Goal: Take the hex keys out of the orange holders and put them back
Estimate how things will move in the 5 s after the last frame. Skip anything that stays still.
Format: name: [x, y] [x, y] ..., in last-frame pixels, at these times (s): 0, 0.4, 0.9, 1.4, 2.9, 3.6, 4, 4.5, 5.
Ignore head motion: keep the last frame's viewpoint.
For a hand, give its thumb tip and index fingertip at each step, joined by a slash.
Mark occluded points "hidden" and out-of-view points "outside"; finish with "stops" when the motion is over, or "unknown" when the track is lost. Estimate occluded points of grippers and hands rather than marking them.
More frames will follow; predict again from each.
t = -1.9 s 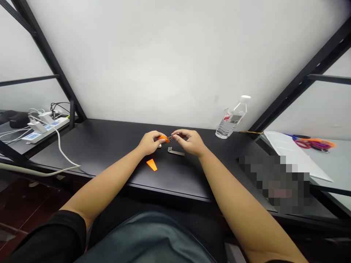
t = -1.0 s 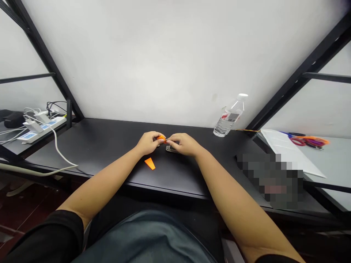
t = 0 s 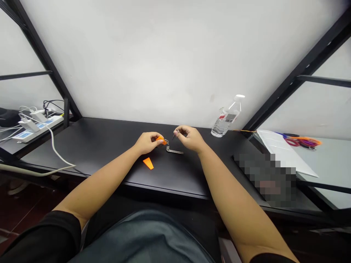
medium silver hex key: [172, 137] [168, 135] [165, 140] hidden hidden hidden hidden hidden hidden
long silver hex key: [174, 150] [174, 150] [173, 151] [172, 152] [167, 136] hidden hidden hidden hidden
large silver hex key: [174, 152] [174, 152] [174, 152] [174, 152] [174, 152] [172, 152] [176, 141] [171, 133] [170, 133]
right hand: [174, 133]/[175, 134] [171, 134]/[169, 134] [165, 143]/[159, 140] [174, 155]/[176, 155] [170, 134]/[164, 131] [175, 156]/[175, 154] [177, 144]/[177, 145] [175, 131]/[172, 131] [174, 132]/[172, 132]

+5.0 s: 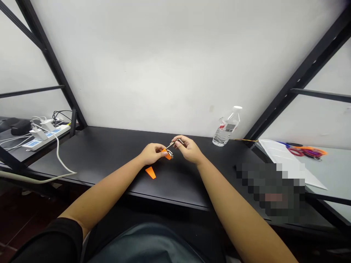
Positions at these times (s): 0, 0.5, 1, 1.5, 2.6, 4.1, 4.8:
orange hex key holder: [167, 153] [166, 151] [168, 152] [166, 157] [171, 165] [172, 172] [169, 166]
left hand: [168, 153]/[169, 152] [167, 150]/[167, 149] [167, 152]/[167, 150] [169, 152]/[168, 151] [173, 157]/[170, 162] [170, 165]/[170, 163] [174, 171]/[169, 159]
right hand: [175, 142]/[173, 141] [166, 148]/[162, 146] [166, 154]/[171, 157] [168, 153]/[172, 158] [173, 159]/[181, 164] [171, 167]/[177, 166] [168, 162]/[178, 167]

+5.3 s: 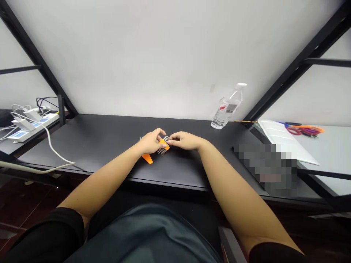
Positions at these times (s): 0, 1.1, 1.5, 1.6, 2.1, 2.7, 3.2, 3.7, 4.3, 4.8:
orange hex key holder: [164, 144] [167, 140] [170, 148] [168, 149] [169, 151] [168, 154] [167, 155] [170, 155] [169, 154] [168, 151]
left hand: [166, 146]/[166, 136] [170, 142]/[169, 136] [171, 141]/[168, 143] [171, 139]/[168, 145] [171, 142]/[168, 145] [168, 144]/[168, 147] [169, 146]/[166, 146] [171, 156]/[169, 147] [170, 156]/[169, 149] [170, 153]/[166, 147]
right hand: [167, 141]/[170, 145] [168, 136]/[175, 142] [170, 140]/[180, 145] [170, 143]/[179, 147] [170, 145]/[178, 149] [170, 148]/[176, 151] [171, 149]/[182, 147] [172, 151]/[181, 148] [173, 149]/[174, 147] [172, 146]/[175, 148]

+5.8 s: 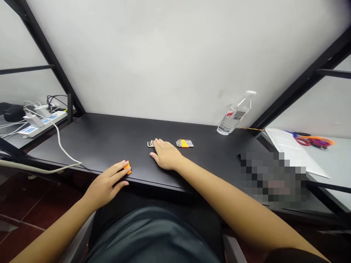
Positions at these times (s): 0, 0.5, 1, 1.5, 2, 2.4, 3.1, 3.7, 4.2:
orange hex key holder: [127, 168] [130, 158] [154, 137] [161, 128] [163, 129] [163, 130] [163, 130] [159, 127] [160, 127]
bunch of silver hex keys: [153, 144] [162, 157] [165, 155] stops
tiny silver hex key: hidden hidden [166, 157] [172, 135] [170, 131] [170, 130] [170, 130] [165, 124] [166, 124]
left hand: [125, 180]/[131, 167] [134, 161]/[134, 161] [160, 138]/[153, 140] [165, 132]/[164, 131] [166, 132]/[167, 130] [166, 133]/[167, 131] [167, 133]/[167, 132] [164, 127]/[162, 128] [165, 127]/[163, 128]
right hand: [151, 153]/[153, 142] [165, 161]/[167, 154] [166, 163]/[171, 158] [171, 131]/[172, 132] [174, 128]/[175, 128] [173, 128]/[174, 128] [173, 130]/[171, 129] [166, 147]/[167, 141] [166, 161]/[170, 156]

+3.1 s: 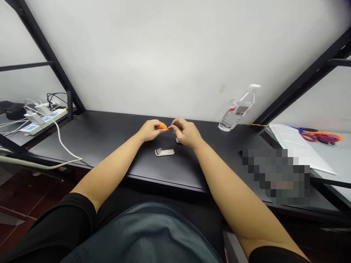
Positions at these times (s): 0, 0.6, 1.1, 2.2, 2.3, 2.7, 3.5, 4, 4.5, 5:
tiny silver hex key: [169, 127] [165, 121] [166, 121] hidden hidden hidden hidden hidden hidden hidden
thin silver hex key: hidden hidden [166, 150] [174, 124] [172, 126] [170, 127] [169, 123] [168, 124] [166, 128] [170, 129]
right hand: [172, 127]/[171, 126] [165, 144]/[167, 138] [166, 158]/[169, 153] [175, 121]/[174, 122] [175, 122]/[173, 122] [174, 125]/[171, 123] [175, 124]/[172, 118] [172, 126]/[171, 122] [166, 129]/[165, 127] [172, 130]/[170, 131]

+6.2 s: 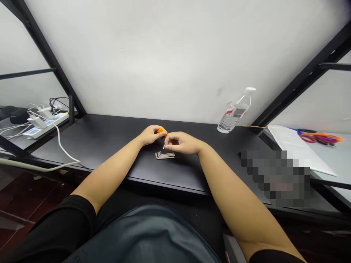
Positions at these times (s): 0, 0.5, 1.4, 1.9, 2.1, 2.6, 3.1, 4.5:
small silver hex key: [165, 145] [171, 127] [169, 132] hidden hidden hidden hidden hidden
slim silver hex key: hidden hidden hidden hidden hidden [167, 155] [172, 129] [167, 130]
right hand: [166, 147]/[168, 146] [172, 127]/[172, 127] [171, 133]/[168, 135] [164, 155]/[168, 150] [165, 162]/[167, 156] [166, 161]/[171, 157] [175, 126]/[175, 126] [167, 155]/[170, 150]

